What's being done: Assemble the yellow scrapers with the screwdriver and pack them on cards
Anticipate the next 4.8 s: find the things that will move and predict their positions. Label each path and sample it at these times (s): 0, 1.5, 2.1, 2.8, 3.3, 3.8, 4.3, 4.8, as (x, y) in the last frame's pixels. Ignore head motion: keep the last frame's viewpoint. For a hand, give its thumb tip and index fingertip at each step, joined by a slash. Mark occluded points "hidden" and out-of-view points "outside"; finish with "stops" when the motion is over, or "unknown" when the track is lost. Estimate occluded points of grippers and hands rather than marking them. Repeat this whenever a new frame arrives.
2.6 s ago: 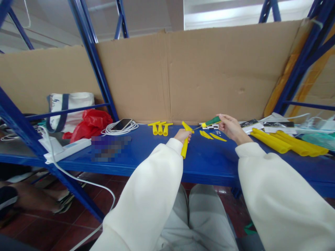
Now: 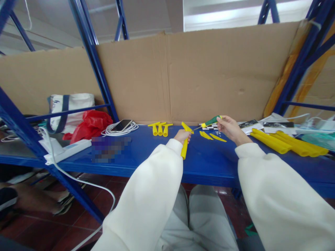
yellow plastic scraper: (186, 141) (185, 141) (186, 141) (186, 141) (188, 133) (194, 135) stops
green and yellow screwdriver: (210, 123) (214, 119) (209, 129) (199, 141) stops
left hand: (192, 134)/(193, 133) (191, 134)/(193, 133) (192, 134)/(193, 133) (190, 133)/(190, 130) (191, 131)/(193, 122) (196, 136)/(201, 128) (197, 137)/(203, 129) (197, 137)/(203, 131)
right hand: (214, 117)/(218, 119) (222, 111)/(227, 115) (211, 119)/(219, 123) (201, 140)/(208, 142) (224, 132)/(220, 131) (221, 135)/(216, 134) (218, 136)/(214, 136) (219, 135)/(216, 137)

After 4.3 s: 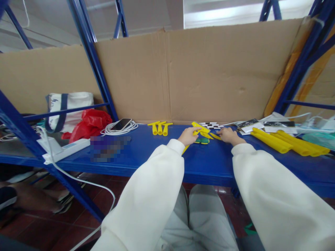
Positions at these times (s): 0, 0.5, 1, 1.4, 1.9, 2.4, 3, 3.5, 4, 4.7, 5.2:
right hand: (218, 135)/(214, 135) (219, 135)/(216, 136) (219, 136)/(218, 137) (210, 128)/(209, 129) (205, 131)/(206, 132) (205, 132)/(205, 132) (203, 130)/(204, 131) (202, 131)/(204, 129) (202, 130)/(205, 127) (203, 130)/(205, 131) (202, 130)/(205, 130)

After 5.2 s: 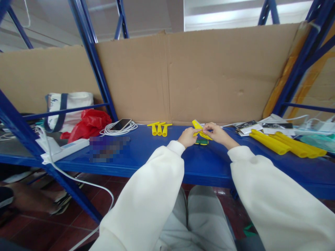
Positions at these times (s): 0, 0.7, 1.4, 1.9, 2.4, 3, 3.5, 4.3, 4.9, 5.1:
yellow plastic scraper: (195, 134) (197, 134) (192, 136) (193, 140) stops
left hand: (195, 136)/(201, 130) (196, 137)/(204, 130) (195, 131)/(197, 120) (199, 132)/(197, 125) (202, 135)/(200, 126) (201, 134)/(201, 126) (201, 134)/(200, 126) (202, 135)/(201, 126) stops
right hand: (202, 131)/(204, 131) (200, 129)/(205, 127) (223, 128)/(221, 128) (223, 135)/(220, 133) (223, 137)/(219, 138) (221, 138)/(218, 138) (223, 139)/(220, 140) (208, 128)/(213, 131) (201, 127)/(205, 128) (202, 127)/(205, 128)

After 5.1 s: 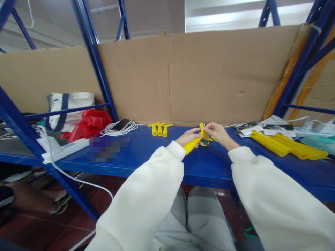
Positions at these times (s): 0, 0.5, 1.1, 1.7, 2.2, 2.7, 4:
green and yellow screwdriver: (204, 144) (204, 144) (204, 144) (204, 144) (201, 141) (202, 130) (217, 120)
left hand: (203, 136)/(203, 128) (203, 136)/(203, 128) (204, 136)/(204, 127) (205, 134)/(204, 125) (197, 131)/(195, 124) (196, 131)/(194, 124) (196, 134)/(196, 129)
right hand: (202, 128)/(205, 129) (201, 127)/(206, 130) (202, 127)/(207, 126) (203, 126)/(204, 129) (203, 146)/(204, 142) (203, 131)/(206, 129) (223, 112)/(227, 117)

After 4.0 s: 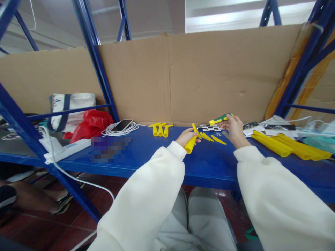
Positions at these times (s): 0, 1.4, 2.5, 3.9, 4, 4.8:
right hand: (224, 112)/(228, 117) (226, 112)/(229, 117) (221, 115)/(226, 118) (220, 112)/(219, 119) (220, 113)/(221, 119) (222, 112)/(223, 119)

